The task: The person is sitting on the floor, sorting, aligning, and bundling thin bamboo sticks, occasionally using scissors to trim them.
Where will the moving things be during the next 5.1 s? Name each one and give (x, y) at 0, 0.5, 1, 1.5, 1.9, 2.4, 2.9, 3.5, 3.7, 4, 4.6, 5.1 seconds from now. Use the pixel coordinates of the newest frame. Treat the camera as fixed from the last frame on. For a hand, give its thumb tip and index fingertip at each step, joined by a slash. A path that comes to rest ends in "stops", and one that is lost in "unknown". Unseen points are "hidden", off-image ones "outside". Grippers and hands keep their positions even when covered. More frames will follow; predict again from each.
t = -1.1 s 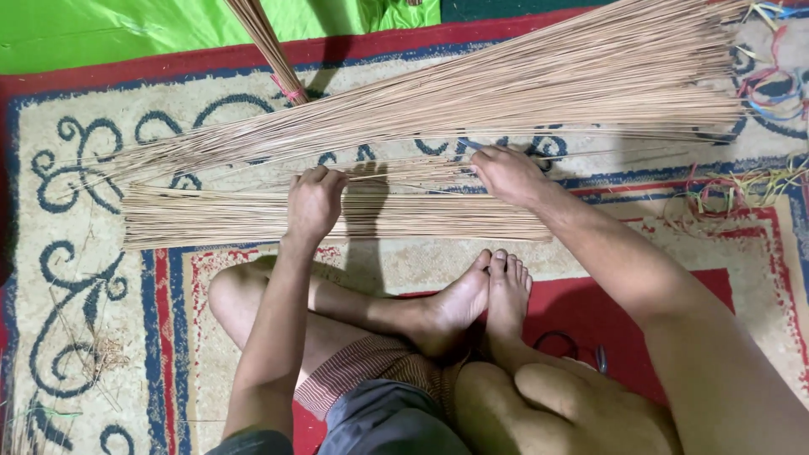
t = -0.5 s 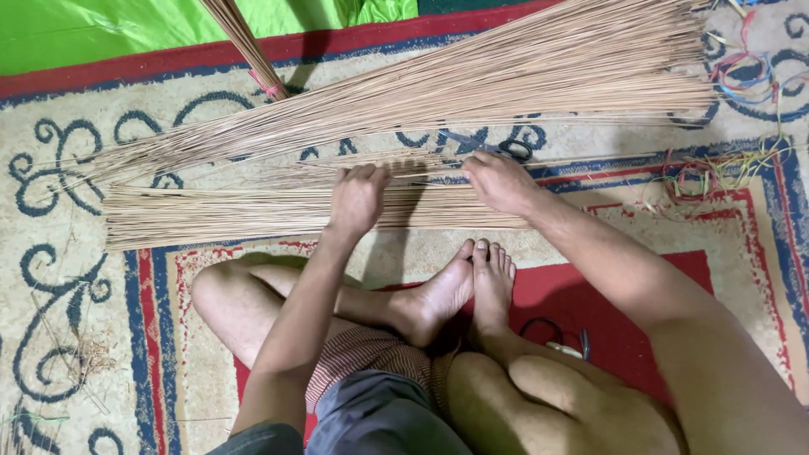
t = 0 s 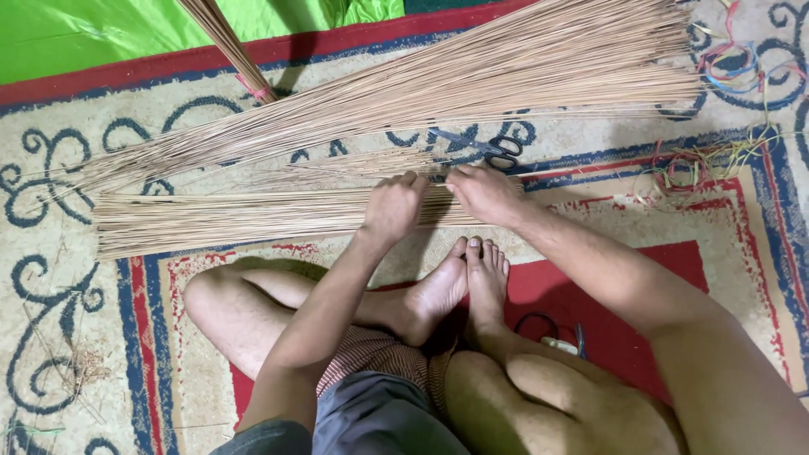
small bunch of thin bamboo sticks: (436, 185) (321, 193) (317, 199) (316, 196) (317, 192) (313, 195) (314, 203) (322, 210) (322, 208) (325, 207) (327, 198) (422, 189)
left hand: (420, 195)/(419, 189) (388, 192)/(391, 190) (403, 201)/(402, 201) (398, 203)/(397, 202) (392, 192)/(393, 190) (397, 193)/(396, 193) (397, 195)/(392, 201) (406, 177)/(403, 186) (408, 178)/(408, 185) (410, 178)/(410, 185) (414, 167)/(414, 177) (437, 195)/(437, 193)
right hand: (456, 190)/(454, 188) (527, 187)/(528, 189) (524, 198)/(525, 199) (526, 193)/(527, 192) (531, 180)/(525, 175) (527, 177)/(528, 164) (534, 194)/(528, 184) (530, 136)/(528, 125) (540, 126)/(556, 109) (545, 125)/(557, 109) (551, 122)/(571, 88) (474, 190)/(470, 190)

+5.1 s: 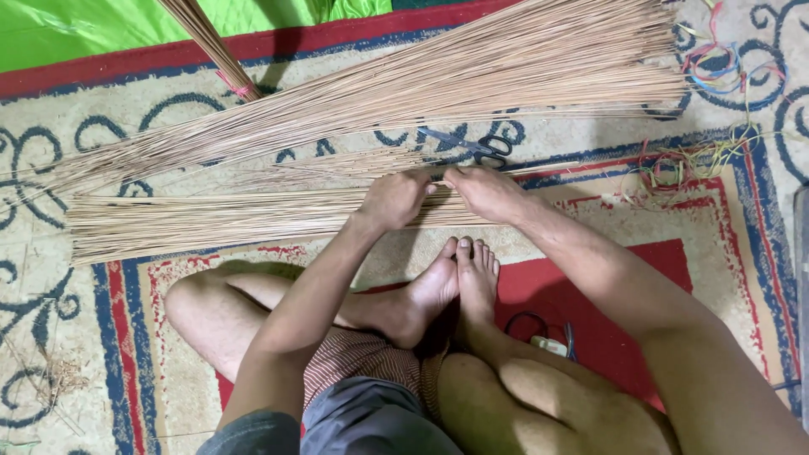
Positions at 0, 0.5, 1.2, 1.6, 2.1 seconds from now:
small bunch of thin bamboo sticks: (411, 187) (421, 186) (429, 180) (433, 175) (441, 175)
left hand: (425, 192)/(426, 191) (405, 198)/(407, 202) (397, 191)/(405, 184) (379, 186)/(387, 185) (373, 188)/(381, 185)

